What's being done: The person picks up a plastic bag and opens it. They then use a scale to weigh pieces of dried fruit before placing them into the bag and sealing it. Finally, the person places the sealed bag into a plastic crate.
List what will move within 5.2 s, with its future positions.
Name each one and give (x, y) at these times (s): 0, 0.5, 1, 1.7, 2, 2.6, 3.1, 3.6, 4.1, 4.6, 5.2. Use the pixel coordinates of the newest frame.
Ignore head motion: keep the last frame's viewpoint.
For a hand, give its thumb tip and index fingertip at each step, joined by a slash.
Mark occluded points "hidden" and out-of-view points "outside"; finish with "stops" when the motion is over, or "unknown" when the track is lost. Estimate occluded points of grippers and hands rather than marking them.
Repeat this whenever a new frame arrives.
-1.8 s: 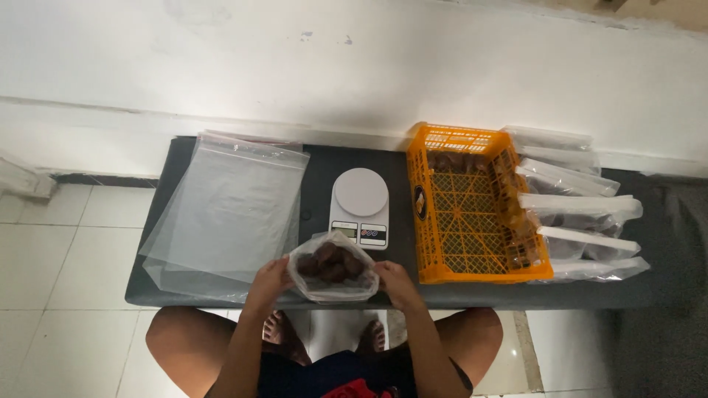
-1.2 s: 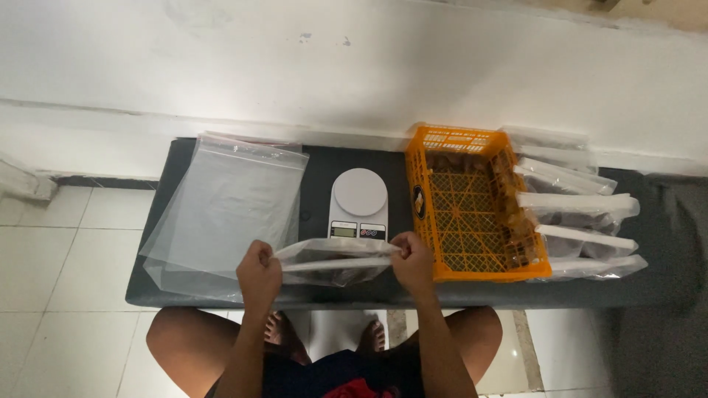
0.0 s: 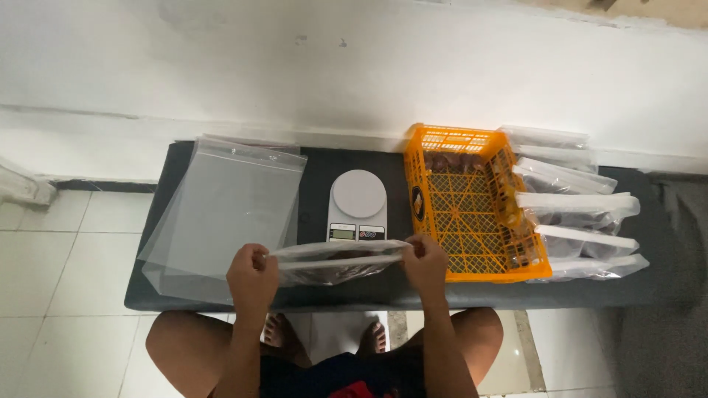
clear plastic bag of dried fruit: (336, 263) (345, 257) (342, 258) (337, 256) (343, 251) (328, 225) (293, 161) (291, 194) (288, 194) (288, 197) (291, 201)
left hand: (268, 261)/(266, 257) (295, 265)/(294, 264) (276, 260)/(277, 253) (259, 252)/(259, 242) (277, 252)/(277, 246) (245, 198)/(237, 191) (218, 172)/(216, 163) (242, 248)/(239, 236) (238, 236)/(235, 233) (241, 256)/(238, 248) (262, 256)/(259, 252)
right hand: (407, 249)/(405, 242) (395, 256)/(397, 246) (404, 243)/(401, 248) (419, 240)/(414, 229) (423, 233)/(416, 236) (424, 181)/(419, 168) (362, 159)/(364, 149) (351, 236)/(346, 223) (344, 218)/(352, 216) (357, 232)/(356, 222) (349, 228)/(352, 223)

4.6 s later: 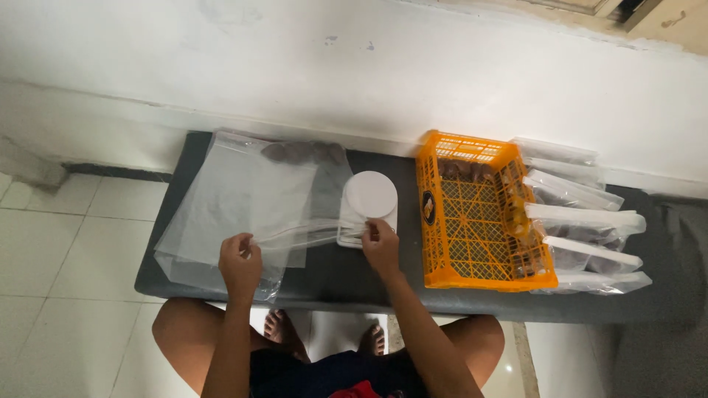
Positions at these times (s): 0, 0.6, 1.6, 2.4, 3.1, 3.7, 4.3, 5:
clear plastic bag of dried fruit: (303, 192) (305, 196) (304, 197) (301, 198) stops
left hand: (253, 247)/(251, 238) (274, 248)/(270, 244) (249, 253)/(247, 249) (251, 259)/(250, 252) (250, 265)/(259, 254) (243, 274)/(238, 249) (289, 196)/(279, 173) (298, 192)/(297, 172)
right hand: (367, 231)/(367, 221) (360, 227)/(363, 222) (369, 236)/(371, 234) (368, 244)/(370, 241) (365, 252)/(367, 242) (359, 270)/(358, 237) (330, 206)/(330, 183) (299, 191)/(310, 170)

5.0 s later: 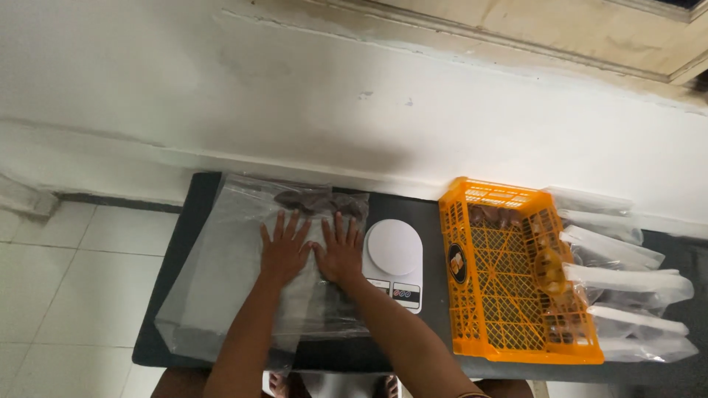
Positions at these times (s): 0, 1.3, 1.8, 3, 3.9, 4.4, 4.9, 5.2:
clear plastic bag of dried fruit: (314, 256) (311, 265) (312, 273) (312, 269) (313, 268) (310, 265) (310, 272) (312, 273)
left hand: (312, 244)/(310, 222) (306, 319)/(288, 286) (304, 319)/(287, 287) (303, 339)/(285, 309) (308, 249)/(298, 228) (298, 292)/(281, 264) (280, 336)/(262, 306) (260, 357)/(264, 332)
right hand: (314, 245)/(325, 221) (318, 342)/(321, 309) (344, 361)/(352, 322) (350, 344)/(352, 329) (306, 250)/(320, 225) (307, 314)/(311, 281) (343, 358)/(336, 340) (362, 353)/(354, 348)

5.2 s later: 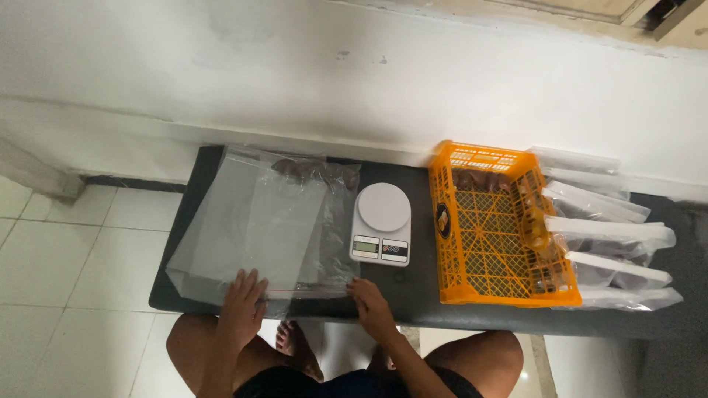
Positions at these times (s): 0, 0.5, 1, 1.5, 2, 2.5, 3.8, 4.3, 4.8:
left hand: (263, 303)/(267, 280) (249, 282)/(254, 277) (248, 272)/(247, 266) (260, 282)/(262, 270) (299, 283)/(303, 274) (274, 287)/(279, 276) (255, 271)/(257, 262) (269, 272)/(271, 260) (266, 268)/(267, 259)
right hand: (355, 296)/(347, 290) (360, 281)/(357, 276) (356, 271)/(355, 263) (347, 279)/(348, 272) (340, 287)/(336, 285) (347, 285)/(338, 279) (356, 268)/(353, 264) (349, 274)/(342, 269) (346, 268)/(346, 269)

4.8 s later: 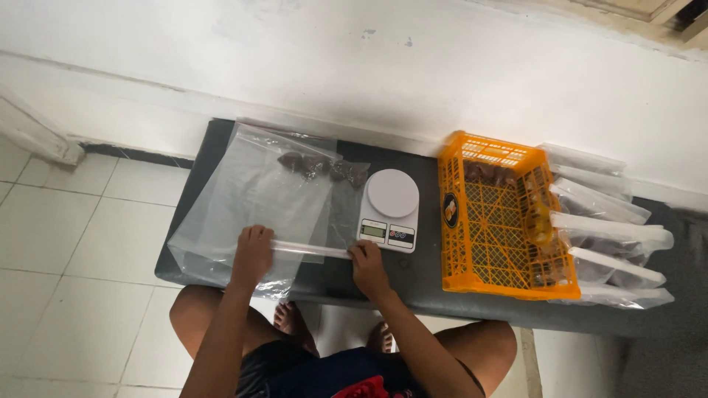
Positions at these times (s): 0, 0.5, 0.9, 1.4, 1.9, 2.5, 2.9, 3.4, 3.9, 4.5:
left hand: (269, 245)/(271, 236) (261, 243)/(264, 234) (266, 248)/(269, 235) (262, 245)/(262, 236) (253, 239)/(256, 234) (253, 242)/(257, 234) (262, 247)/(270, 238) (274, 244)/(275, 236) (272, 231)/(270, 224) (271, 222)/(272, 218)
right hand: (351, 249)/(350, 251) (354, 248)/(352, 248) (355, 250)/(351, 251) (350, 254)/(352, 252) (355, 249)/(354, 249) (353, 250)/(354, 249) (358, 250)/(351, 248) (339, 256)/(340, 250) (342, 243)/(334, 234) (339, 235)/(336, 228)

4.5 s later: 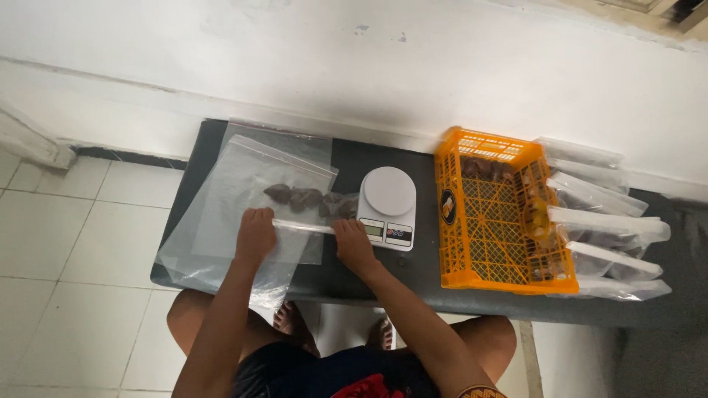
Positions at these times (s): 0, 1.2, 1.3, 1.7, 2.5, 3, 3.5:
clear plastic bag of dried fruit: (306, 209) (308, 204) (309, 210) (353, 228) (603, 237) (648, 153) (586, 158)
left hand: (269, 223)/(270, 218) (274, 201)/(280, 196) (286, 205)/(281, 201) (321, 225)/(323, 216) (562, 245)/(570, 243) (608, 149)/(616, 149) (535, 163)/(551, 151)
right hand: (339, 234)/(335, 227) (342, 200)/(339, 197) (330, 213)/(337, 201) (377, 225)/(380, 221) (632, 247)/(628, 240) (676, 161)/(680, 155) (608, 168)/(609, 161)

